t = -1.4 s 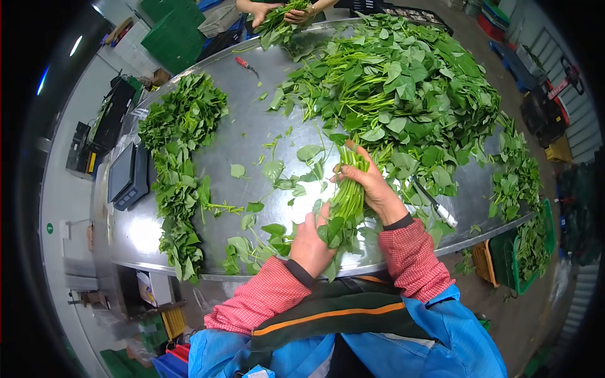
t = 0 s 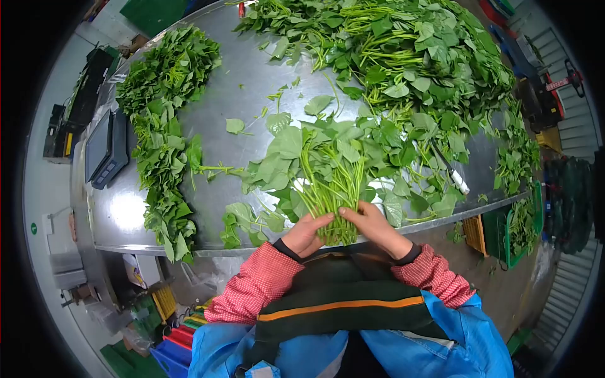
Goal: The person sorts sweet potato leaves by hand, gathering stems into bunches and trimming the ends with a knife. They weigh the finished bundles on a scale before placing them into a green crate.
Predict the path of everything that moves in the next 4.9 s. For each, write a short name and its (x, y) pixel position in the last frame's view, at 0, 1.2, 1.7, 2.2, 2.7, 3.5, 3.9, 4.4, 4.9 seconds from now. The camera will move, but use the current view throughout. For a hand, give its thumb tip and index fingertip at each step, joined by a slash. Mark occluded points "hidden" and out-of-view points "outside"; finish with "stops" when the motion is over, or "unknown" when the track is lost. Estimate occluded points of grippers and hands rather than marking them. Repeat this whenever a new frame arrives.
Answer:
bunch of trimmed sweet potato stems: (329, 180) (325, 182) (318, 184) (324, 185) (325, 184) (327, 188) (317, 187) (323, 184) (325, 190)
left hand: (329, 213)/(336, 205) (331, 223)/(340, 208) (326, 216)/(337, 206) (330, 210)/(340, 204) (334, 214)/(339, 204) (329, 227)/(334, 220) (314, 224)/(322, 218) (328, 221)/(335, 217) (332, 214)/(346, 211)
right hand: (346, 210)/(346, 214) (354, 222)/(369, 223) (341, 211)/(346, 202) (387, 173)/(379, 170) (338, 234)/(336, 226) (350, 213)/(346, 215) (357, 210)/(348, 215) (352, 202)/(343, 209) (362, 197)/(358, 208)

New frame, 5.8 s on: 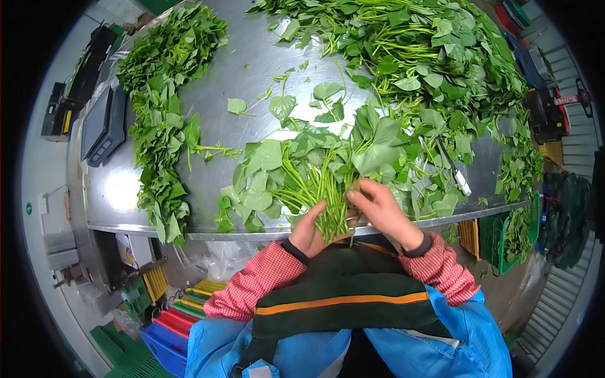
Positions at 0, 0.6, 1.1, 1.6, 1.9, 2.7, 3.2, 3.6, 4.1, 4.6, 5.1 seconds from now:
bunch of trimmed sweet potato stems: (316, 176) (315, 175) (313, 179) (319, 177) (318, 177) (307, 166) (311, 163) (354, 171) (277, 184) (147, 125) (149, 115)
left hand: (324, 202)/(345, 201) (326, 202)/(348, 199) (330, 199)/(349, 200) (337, 201)/(346, 199) (340, 205)/(349, 199) (342, 212)/(347, 202) (341, 209)/(344, 202) (344, 240)/(350, 228) (221, 229)/(228, 208) (132, 221)/(137, 219) (147, 227)/(150, 224)
right hand: (348, 200)/(353, 201) (342, 170)/(349, 163) (358, 209)/(355, 205) (439, 177)/(423, 184) (372, 208)/(379, 207) (371, 196)/(372, 192) (350, 201)/(360, 197) (360, 248)/(322, 196) (244, 198)/(221, 180) (109, 149)/(98, 138) (118, 147)/(112, 130)

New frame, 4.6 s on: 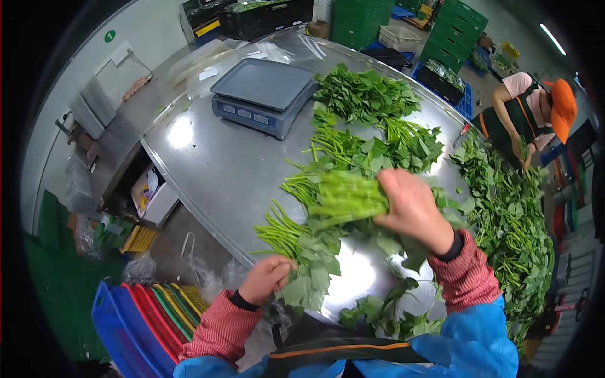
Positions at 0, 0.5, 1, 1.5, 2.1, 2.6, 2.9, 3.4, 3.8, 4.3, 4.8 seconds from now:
bunch of trimmed sweet potato stems: (378, 200) (351, 164) (362, 183) stops
thick bunch of sweet potato stems: hidden hidden (526, 250) (526, 250) (526, 250) (526, 253) (532, 261) (522, 246) (522, 256) (556, 271) (528, 314)
handful of loose sweet potato leaves: hidden hidden (535, 237) (533, 239) (567, 285) hidden hidden hidden hidden hidden hidden
left hand: (291, 270)/(298, 273) (305, 290)/(312, 290) (398, 328)/(406, 317) (463, 340)/(462, 336) (462, 334)/(462, 329) (452, 332)/(452, 328) (457, 331)/(457, 327) (456, 327)/(455, 323) (460, 329)/(460, 325) (498, 322)/(500, 309) (527, 344)/(543, 301)
right hand: (378, 207)/(386, 186) (321, 171)/(335, 150) (475, 266)/(484, 257) (520, 235)/(521, 233) (554, 265)/(556, 262) (520, 265)/(524, 250) (538, 275)/(543, 259) (519, 256)/(525, 229) (525, 265)/(532, 253) (567, 286)/(571, 277) (538, 323)/(546, 312)

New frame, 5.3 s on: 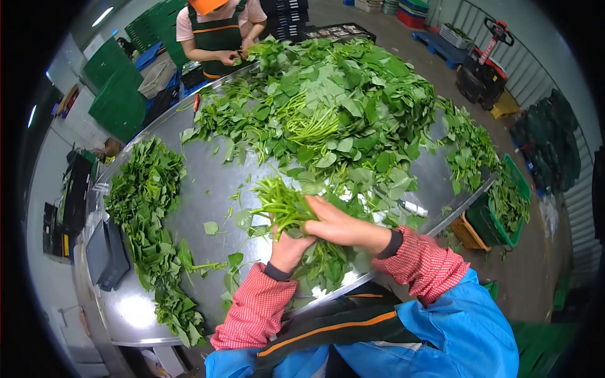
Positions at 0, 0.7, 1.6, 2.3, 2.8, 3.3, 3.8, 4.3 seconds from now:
white-handled knife: (401, 203) (397, 201) (352, 213) (382, 198) (289, 256) (435, 180) (434, 201) (434, 201)
thick bunch of sweet potato stems: (304, 227) (312, 245) (334, 248) (284, 250) (226, 273) (275, 196) (303, 208) (305, 211)
left hand: (321, 232)/(311, 211) (318, 236)/(320, 218) (348, 247)/(354, 232) (292, 242)/(291, 220) (223, 264)/(221, 248) (289, 208)/(280, 179) (292, 280)/(277, 250) (284, 251)/(278, 262)
right hand: (306, 225)/(300, 197) (409, 209)/(413, 199) (367, 216)/(368, 212) (384, 212)/(386, 207) (293, 258)/(294, 258) (434, 185)/(437, 179) (394, 197)/(400, 181) (345, 206)/(350, 209)

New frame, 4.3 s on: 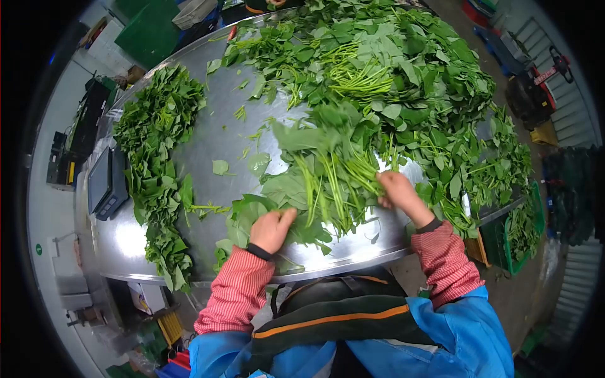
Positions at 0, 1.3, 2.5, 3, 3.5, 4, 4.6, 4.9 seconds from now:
thick bunch of sweet potato stems: (331, 172) (339, 181) stops
small bunch of sweet potato shoots: hidden (251, 200) (234, 206) (224, 218) (223, 211) (187, 213) (238, 212) (244, 211)
left hand: (296, 212)/(286, 222) (266, 223)/(270, 222) (252, 229)/(262, 225) (240, 227)/(240, 233) (237, 225)/(244, 231) (211, 225)/(216, 235) (253, 232)/(256, 235) (259, 231)/(261, 235)
right hand: (376, 178)/(380, 183) (324, 225)/(333, 211) (302, 226)/(304, 226) (315, 246)/(325, 242) (317, 209)/(318, 209) (294, 250)/(306, 240) (302, 230)/(300, 239) (291, 232)/(298, 238)

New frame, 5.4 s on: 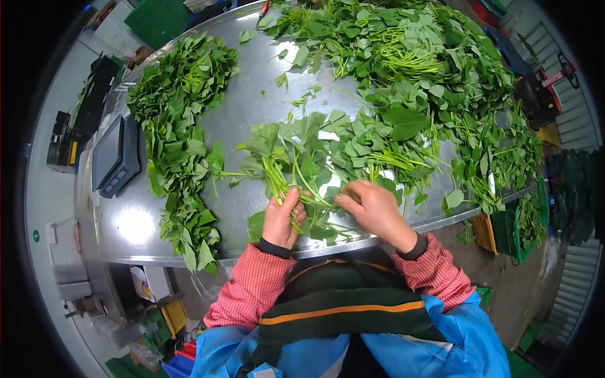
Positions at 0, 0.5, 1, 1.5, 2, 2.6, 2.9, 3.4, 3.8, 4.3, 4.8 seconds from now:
small bunch of sweet potato shoots: (282, 168) (256, 168) (246, 160) (288, 179) (304, 174) (264, 166) (287, 167) (305, 169) (305, 168) (303, 169) (324, 177)
left hand: (294, 186)/(301, 192) (274, 185)/(280, 188) (261, 179)/(268, 184) (310, 189)/(320, 192) (331, 195)/(334, 192) (303, 178)/(306, 175) (314, 185)/(316, 185) (325, 189)/(326, 190) (317, 183)/(323, 185) (328, 184)/(328, 185) (342, 197)/(346, 198)
right hand: (338, 198)/(351, 200) (326, 190)/(326, 192) (316, 224)/(326, 219) (381, 174)/(385, 183) (346, 204)/(354, 205) (342, 223)/(351, 223) (410, 143)/(401, 155) (372, 195)/(376, 194) (415, 169)/(418, 170) (417, 158)/(418, 160) (362, 203)/(363, 200)

